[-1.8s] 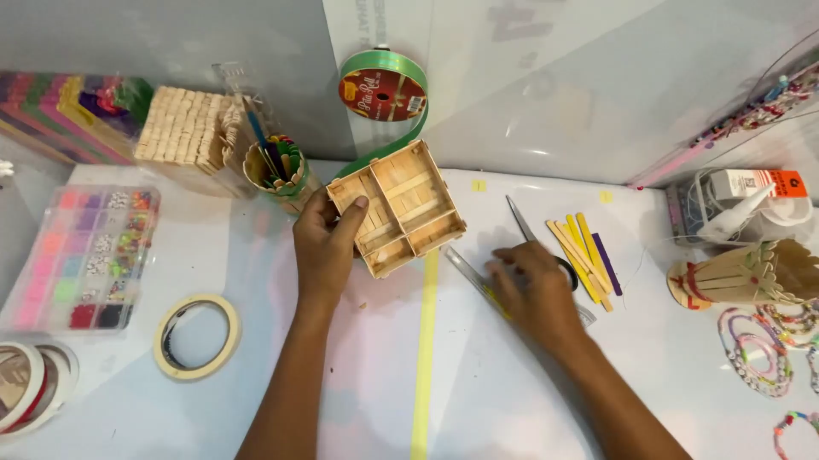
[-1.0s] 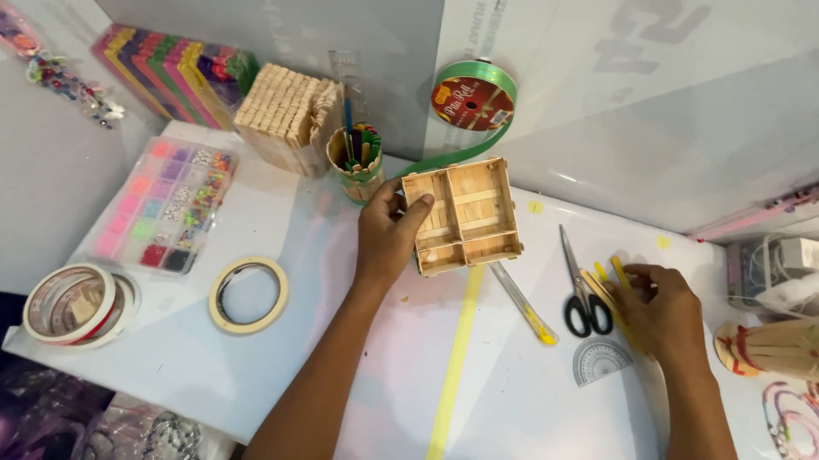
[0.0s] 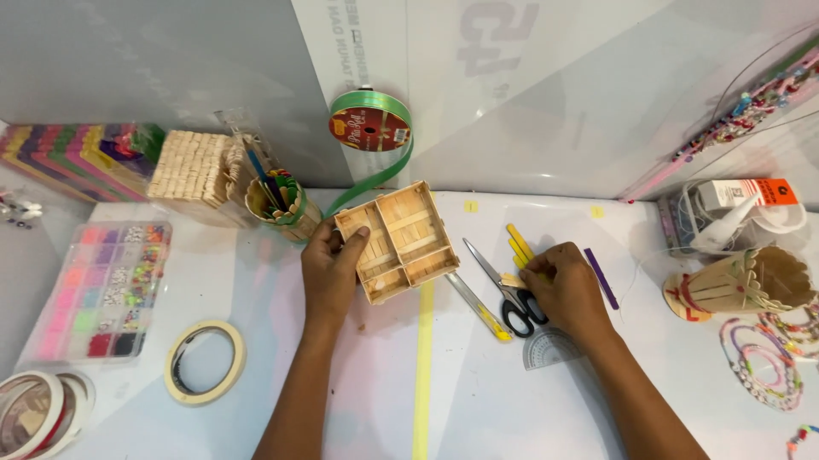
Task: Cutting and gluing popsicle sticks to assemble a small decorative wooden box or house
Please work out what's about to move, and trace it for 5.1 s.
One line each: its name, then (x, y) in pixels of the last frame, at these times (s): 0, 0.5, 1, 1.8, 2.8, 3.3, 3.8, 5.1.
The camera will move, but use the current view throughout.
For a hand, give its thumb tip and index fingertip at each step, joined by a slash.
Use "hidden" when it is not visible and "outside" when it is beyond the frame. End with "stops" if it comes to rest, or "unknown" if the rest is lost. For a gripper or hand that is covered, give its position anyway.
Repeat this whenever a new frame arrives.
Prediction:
wooden popsicle-stick box with compartments: (397, 241) (407, 251) (414, 266) (409, 275) stops
yellow popsicle stick: (521, 257) (525, 252) (542, 243) (488, 261) (422, 285) (430, 306) stops
yellow popsicle stick: (523, 245) (520, 248) (538, 238) (489, 265) (475, 294) (454, 328) stops
yellow popsicle stick: hidden hidden hidden (488, 261) (423, 281) (431, 305) (428, 308) (456, 316)
plain wooden popsicle stick: hidden hidden (533, 227) (481, 255) (415, 279) (426, 295) (428, 299) (449, 359)
left hand: (366, 229)/(358, 213) (375, 235)/(368, 219) (380, 247)/(368, 230) (415, 255)/(407, 235) (406, 249)/(413, 260) (429, 269)/(431, 287) (431, 275)/(432, 286) (448, 282)/(446, 268)
right hand: (525, 275)/(532, 269) (531, 266)/(536, 254) (541, 246)/(545, 235) (493, 258)/(490, 244) (472, 265)/(469, 263) (463, 263)/(459, 256) (458, 266)/(455, 269) (455, 264)/(453, 262)

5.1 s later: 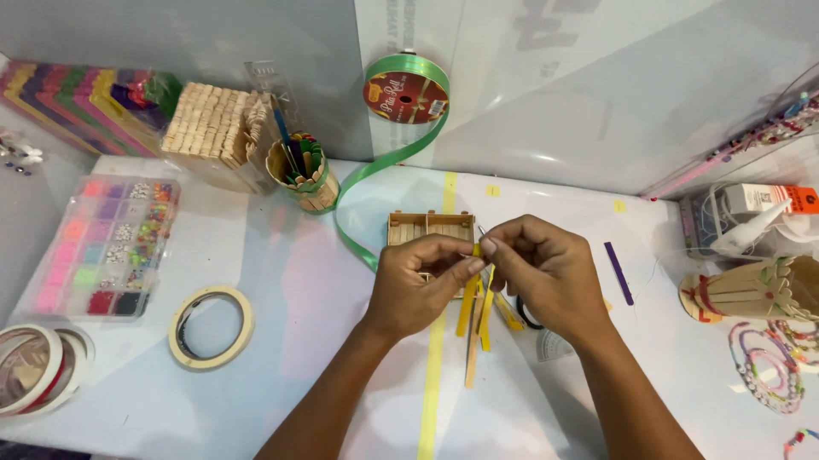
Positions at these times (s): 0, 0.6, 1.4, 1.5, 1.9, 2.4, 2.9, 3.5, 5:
yellow popsicle stick: (470, 291) (431, 260) (408, 254) (410, 255) (425, 267) (434, 281) (457, 292) (459, 301) (478, 285)
clear and yellow utility knife: (504, 308) (504, 308) (502, 285) (509, 274) (530, 247) (526, 247) (526, 287) (528, 283) (534, 296)
left hand: (481, 262)/(478, 248) (429, 226)/(429, 209) (407, 219)/(407, 201) (415, 223)/(417, 206) (435, 236)/(441, 224) (448, 242)/(454, 242) (467, 266)/(479, 270) (468, 275)/(480, 277) (488, 272)/(490, 271)
right hand: (487, 245)/(484, 243) (552, 287)/(544, 273) (494, 297)/(506, 279) (514, 286)/(521, 270) (541, 268)/(522, 240) (538, 265)/(519, 274) (529, 300)/(520, 263) (533, 282)/(524, 260) (542, 285)/(518, 273)

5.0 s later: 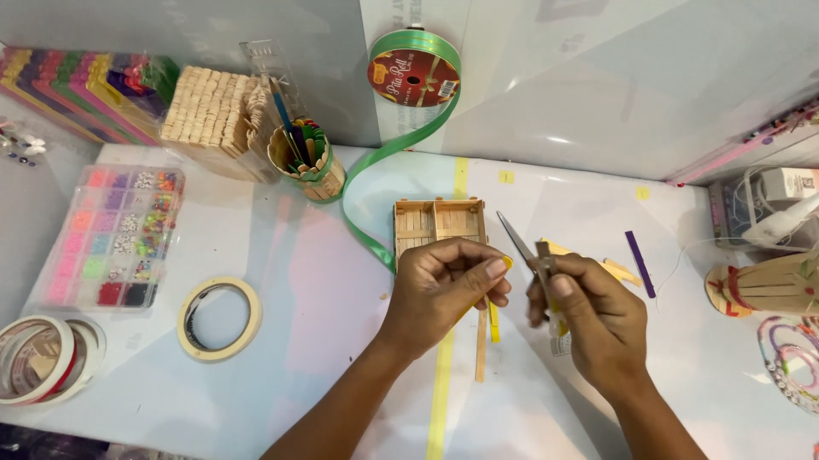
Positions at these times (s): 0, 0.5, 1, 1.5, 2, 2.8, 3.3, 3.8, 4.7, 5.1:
yellow popsicle stick: (490, 281) (493, 294) (494, 297) (491, 301) (491, 301) (488, 300) (496, 312) stops
clear and yellow utility knife: (552, 296) (565, 288) (566, 290) (566, 290) (565, 290) (554, 284) stops
left hand: (501, 267)/(503, 266) (499, 268)/(511, 273) (503, 274)/(515, 279) (504, 273)/(517, 279) (504, 271)/(516, 278) (501, 264)/(510, 267) (516, 273)/(522, 279) (515, 277)/(523, 284) stops
right hand: (559, 281)/(533, 267) (534, 292)/(528, 272) (533, 290)/(526, 273) (536, 287)/(527, 270) (535, 287)/(526, 270) (545, 291)/(539, 263) (544, 285)/(542, 274) (542, 289)/(539, 271) stops

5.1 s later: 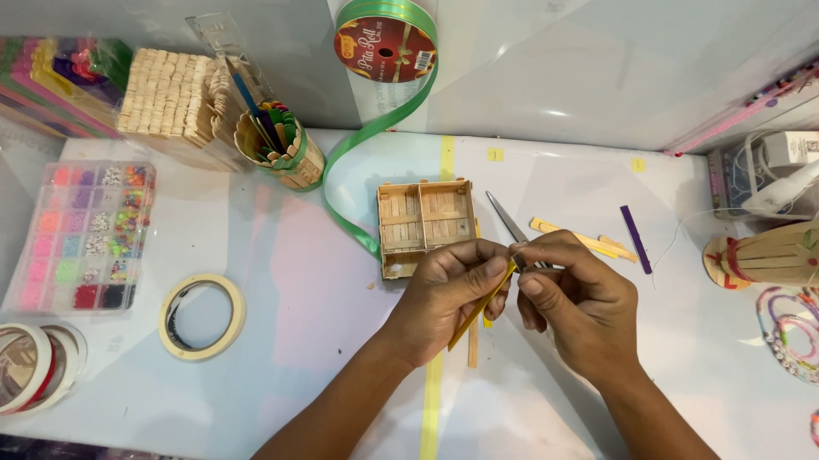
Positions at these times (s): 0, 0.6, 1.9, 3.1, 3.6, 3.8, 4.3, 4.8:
yellow popsicle stick: (481, 304) (480, 304) (494, 282) (479, 303) stops
clear and yellow utility knife: (537, 266) (535, 268) (553, 298) (562, 278) stops
left hand: (501, 264)/(507, 273) (500, 264)/(509, 275) (513, 263)/(511, 254) stops
right hand: (529, 281)/(519, 253) (526, 285)/(521, 251) (526, 263)/(524, 268) (527, 272)/(523, 245) (525, 271)/(524, 246) (524, 272)/(524, 246) (519, 278)/(542, 241) (525, 274)/(540, 271)

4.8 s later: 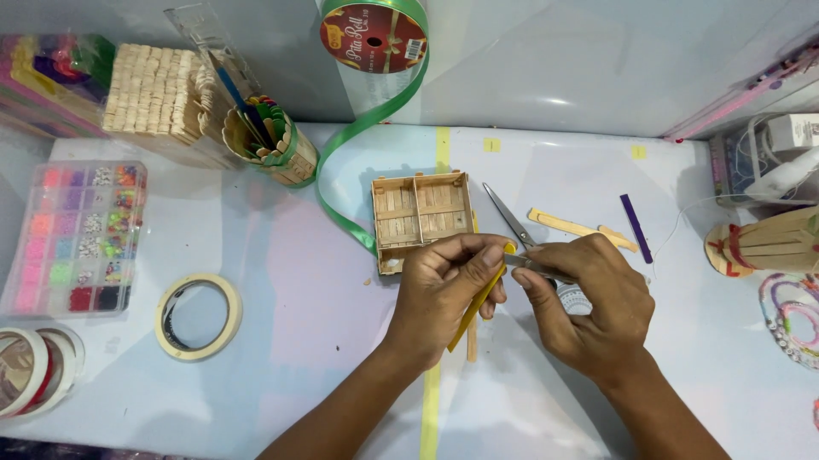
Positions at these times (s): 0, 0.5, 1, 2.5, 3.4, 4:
left hand: (496, 252)/(511, 248) (498, 252)/(512, 249) (501, 254)/(516, 252) (506, 261)/(522, 262) (500, 256)/(513, 259) (501, 257)/(511, 261)
right hand: (521, 266)/(536, 263) (522, 264)/(533, 261) (541, 264)/(553, 257) (536, 266)/(538, 259) (522, 266)/(530, 261) (523, 272)/(533, 259)

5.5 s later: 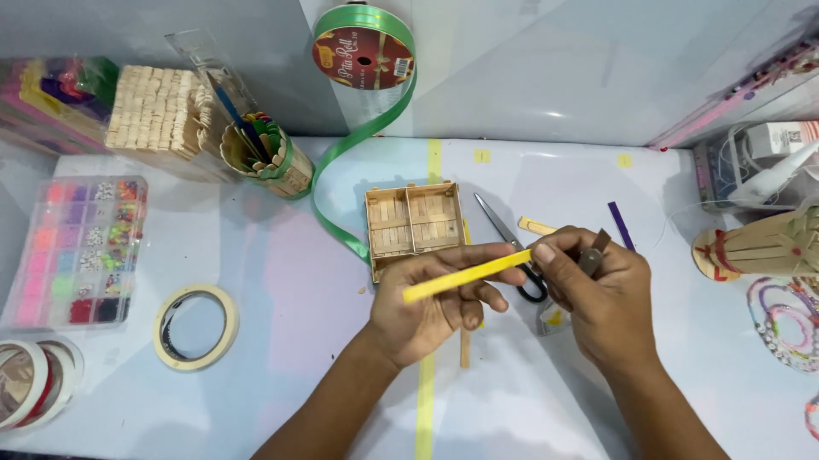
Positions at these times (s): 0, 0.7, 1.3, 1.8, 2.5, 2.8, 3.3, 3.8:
yellow popsicle stick: (468, 275) (423, 218) (425, 227) (420, 227) (436, 226) (459, 235) stops
clear and yellow utility knife: (576, 279) (542, 262) (535, 281) (534, 279) (535, 271) (519, 299) (509, 301) (509, 298)
left hand: (457, 273)/(513, 252) (442, 234)/(467, 238) (456, 242)/(469, 241) (446, 240)/(465, 238) (449, 240)/(471, 252) (465, 250)/(480, 275) stops
right hand: (543, 250)/(534, 259) (544, 254)/(505, 228) (501, 278)/(504, 266) (497, 273)/(505, 264) (530, 256)/(511, 259) (499, 294)/(498, 301) stops

